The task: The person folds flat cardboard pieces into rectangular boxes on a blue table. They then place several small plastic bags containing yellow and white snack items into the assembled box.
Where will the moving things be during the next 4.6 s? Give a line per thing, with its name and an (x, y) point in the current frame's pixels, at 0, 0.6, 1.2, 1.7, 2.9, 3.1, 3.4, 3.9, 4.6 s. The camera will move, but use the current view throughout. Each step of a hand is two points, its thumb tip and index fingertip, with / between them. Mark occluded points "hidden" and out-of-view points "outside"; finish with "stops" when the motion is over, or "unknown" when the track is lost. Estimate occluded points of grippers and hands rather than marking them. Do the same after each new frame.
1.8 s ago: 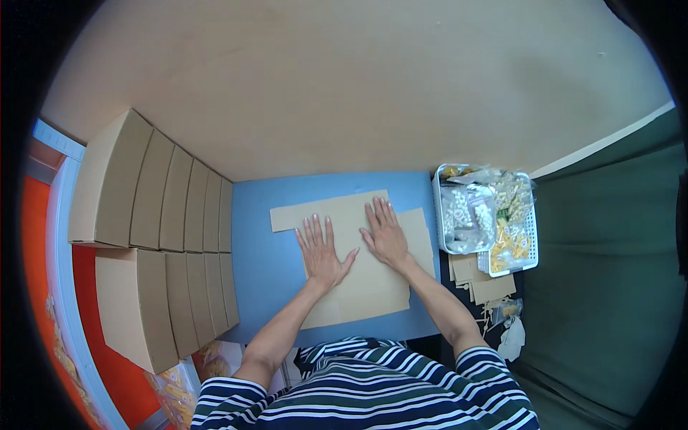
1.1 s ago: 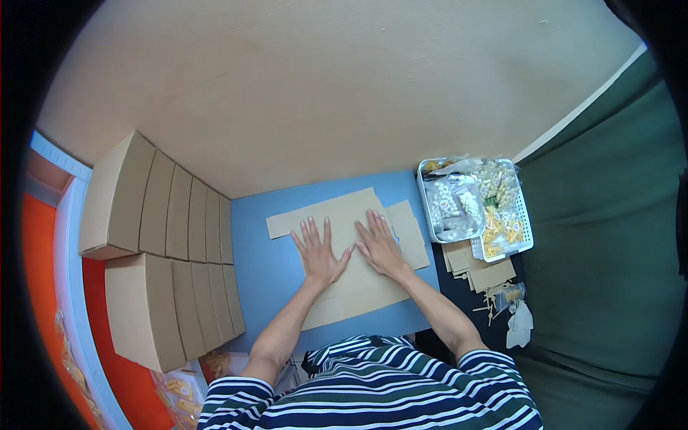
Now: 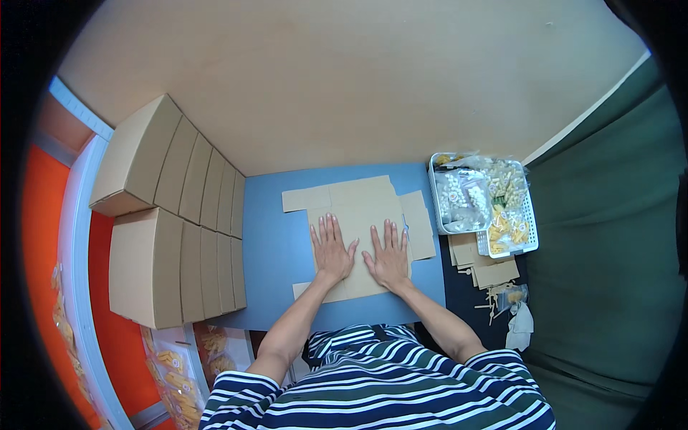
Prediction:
brown cardboard folding box: (361, 236) (363, 234) (330, 240) (326, 241) (339, 243) (337, 245) (338, 250) (342, 256) (346, 222)
left hand: (356, 241)/(333, 217) (324, 241)/(303, 227) (246, 280)/(271, 269) (280, 299)/(284, 291) (317, 285)/(309, 282) (333, 283)/(325, 280) (328, 291)/(323, 287) (335, 295)/(330, 290) (340, 272)/(334, 263)
right hand: (364, 253)/(375, 226) (391, 236)/(404, 222) (411, 233)/(423, 223) (426, 244)/(433, 236) (410, 309)/(406, 307) (407, 319)/(409, 322) (437, 247)/(439, 249) (395, 231)/(405, 216) (418, 215)/(422, 214)

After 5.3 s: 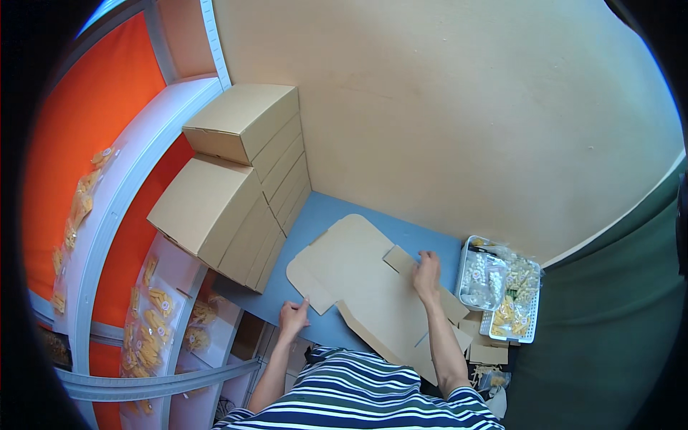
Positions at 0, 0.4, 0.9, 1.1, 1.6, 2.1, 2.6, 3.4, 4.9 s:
left hand: (308, 298)/(301, 309) (312, 289)/(295, 287) (329, 276)/(326, 274) (340, 283)/(332, 272) (348, 270)/(345, 241) (352, 272)/(346, 244) (353, 273)/(348, 245) (353, 273)/(348, 245) (352, 274)/(354, 248)
right hand: (414, 264)/(419, 253) (368, 250)/(381, 230) (361, 255)/(358, 244) (352, 259)/(355, 245) (352, 261)/(354, 249) (348, 242)/(343, 232) (351, 240)/(343, 226) (355, 245)/(345, 232) (381, 279)/(376, 259)

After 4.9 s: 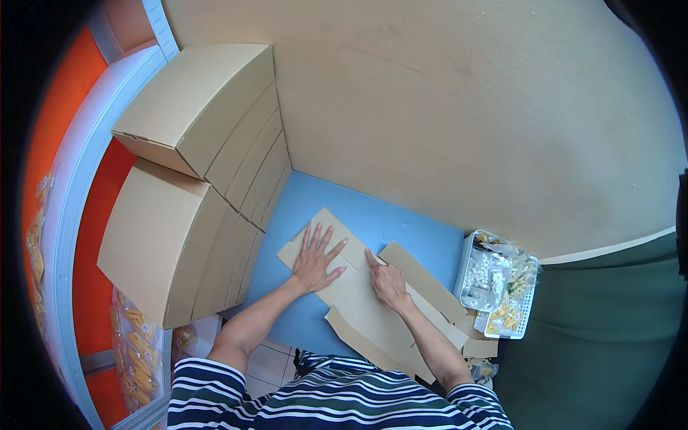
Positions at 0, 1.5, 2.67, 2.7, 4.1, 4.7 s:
left hand: (345, 269)/(347, 239) (328, 250)/(333, 232) (325, 295)/(279, 247) (324, 295)/(279, 247) (332, 266)/(329, 207) (341, 267)/(336, 208)
right hand: (376, 272)/(371, 249) (322, 285)/(341, 232) (332, 295)/(339, 231) (331, 295)/(339, 231) (326, 296)/(359, 243) (388, 302)/(399, 277)

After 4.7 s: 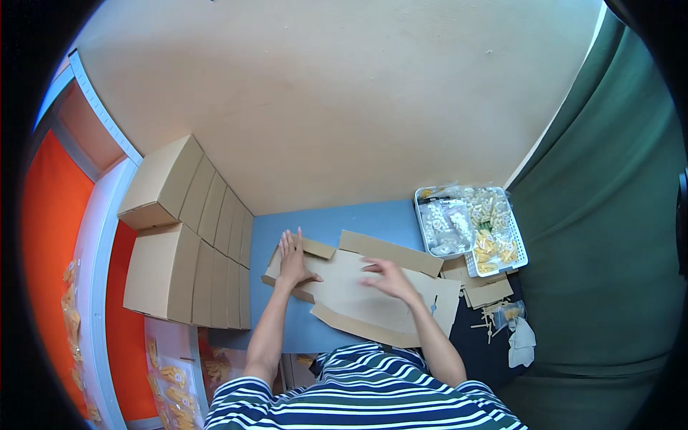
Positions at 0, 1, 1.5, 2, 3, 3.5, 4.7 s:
brown cardboard folding box: (363, 286) (349, 287) (340, 229) (340, 241) (344, 253) stops
left hand: (319, 277)/(292, 232) (335, 324)/(332, 320) (293, 267)/(295, 272) (301, 235)/(293, 227) (316, 249)/(305, 229) (326, 248)/(311, 229) (309, 316)/(295, 298)
right hand: (361, 284)/(364, 261) (399, 258)/(401, 254) (414, 237)/(416, 237) (388, 245)/(392, 234) (381, 241)/(376, 222) (370, 230)/(376, 218) (400, 315)/(400, 293)

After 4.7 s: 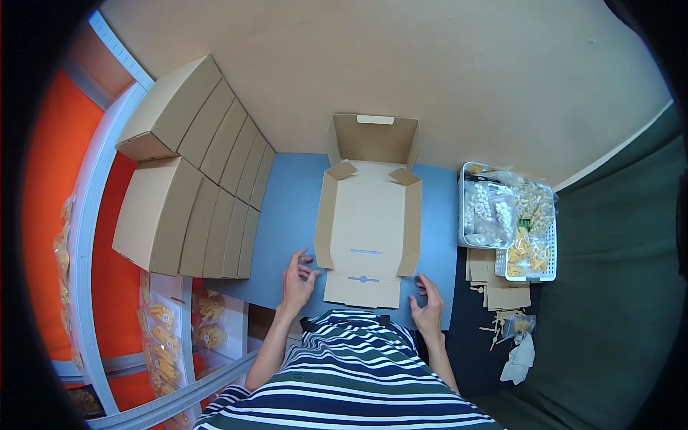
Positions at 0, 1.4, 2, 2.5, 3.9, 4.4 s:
brown cardboard folding box: (370, 213) (380, 205) (381, 195) (381, 192) stops
left hand: (316, 272)/(305, 250) (349, 249)/(342, 247) (341, 240)/(347, 232) (359, 267)/(345, 239) (349, 256)/(336, 230) (353, 254)/(346, 237)
right hand: (413, 296)/(421, 273) (396, 297)/(396, 278) (401, 267)/(411, 254) (402, 256)/(418, 252) (405, 264)/(419, 234) (408, 263)/(412, 241)

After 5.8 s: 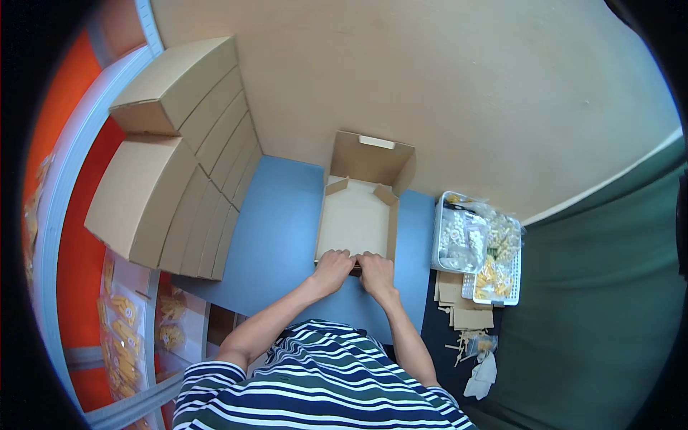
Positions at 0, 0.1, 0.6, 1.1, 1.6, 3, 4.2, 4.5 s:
small plastic bag of yellow snacks: (491, 277) (491, 277) (491, 277) (491, 277) (491, 277) (491, 277) (516, 268) (439, 233)
left hand: (341, 268)/(346, 263) (341, 268)/(347, 263) (339, 261)/(339, 237) (333, 261)/(325, 235) (332, 257)/(332, 255) (312, 262)/(302, 242) (304, 261)/(292, 240) (318, 257)/(308, 236)
right hand: (365, 268)/(360, 263) (365, 267)/(360, 261) (392, 254)/(402, 242) (380, 265)/(390, 249) (374, 265)/(373, 263) (441, 274)/(441, 271) (506, 269)/(519, 266) (428, 258)/(467, 231)

